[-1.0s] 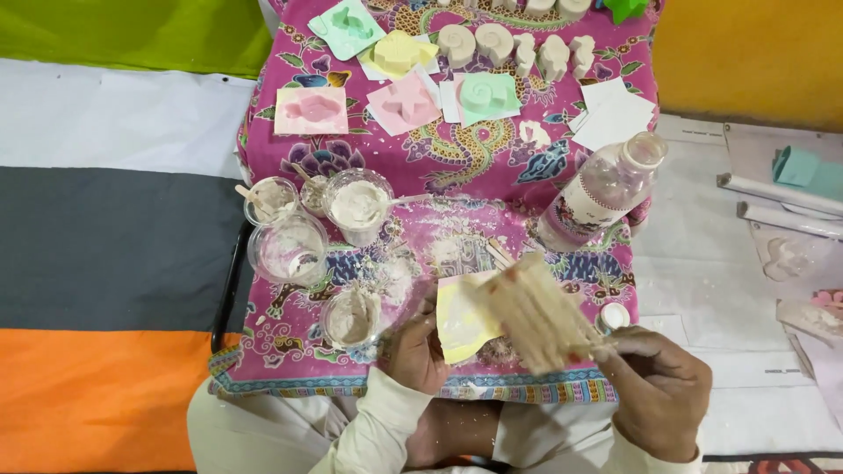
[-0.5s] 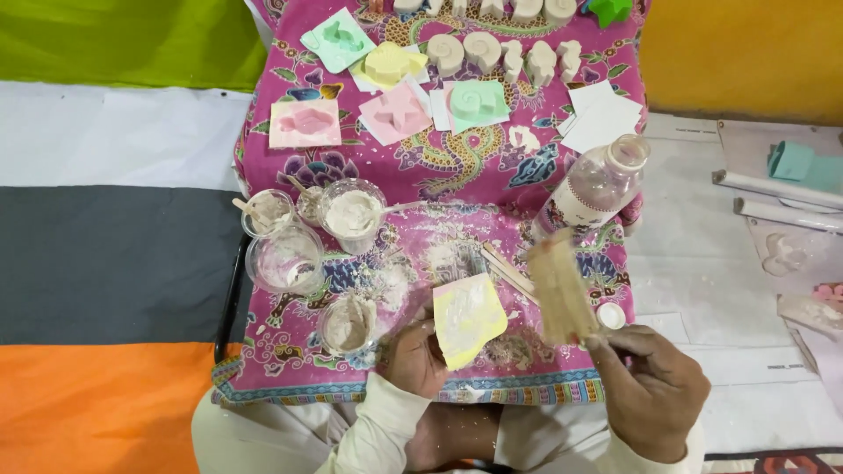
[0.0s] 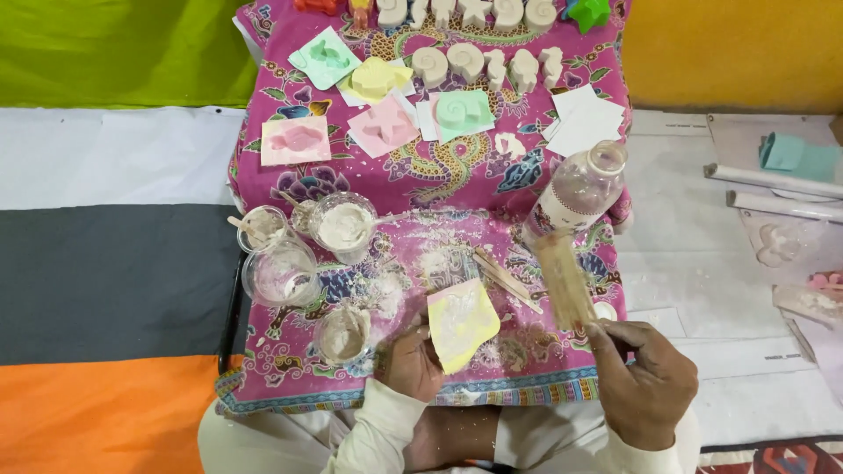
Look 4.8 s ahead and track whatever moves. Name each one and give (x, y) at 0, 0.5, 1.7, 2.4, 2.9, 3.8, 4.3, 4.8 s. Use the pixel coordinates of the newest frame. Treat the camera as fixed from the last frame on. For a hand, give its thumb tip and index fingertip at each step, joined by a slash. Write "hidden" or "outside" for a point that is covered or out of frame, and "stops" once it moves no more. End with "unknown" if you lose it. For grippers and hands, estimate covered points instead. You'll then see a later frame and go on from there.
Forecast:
yellow silicone mold filled with plaster: (461, 323) (463, 322) (452, 302) (449, 299) (451, 302) (439, 310) (427, 319) (433, 317)
flat wooden stick hand fan: (565, 283) (531, 330) (538, 242) (503, 326) (487, 308) (493, 324) (522, 251) (525, 257)
left hand: (430, 332)/(437, 303) (433, 327)/(442, 297) (424, 306)/(432, 283) (416, 319)/(431, 283) (429, 331)/(432, 292) (420, 314)/(434, 310) (429, 311)/(441, 302) (428, 326)/(434, 315)
right hand: (592, 332)/(603, 324) (586, 327)/(588, 314) (570, 287)/(580, 280) (551, 307)/(547, 290) (552, 305)/(550, 290) (556, 310)/(556, 293) (551, 293)/(554, 286) (560, 295)/(568, 288)

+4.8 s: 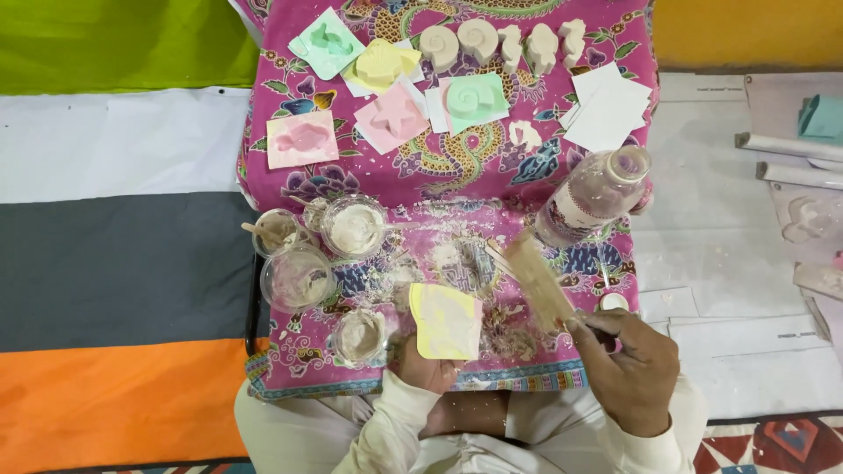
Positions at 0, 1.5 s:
flat wooden stick hand fan: (539, 283) (521, 299)

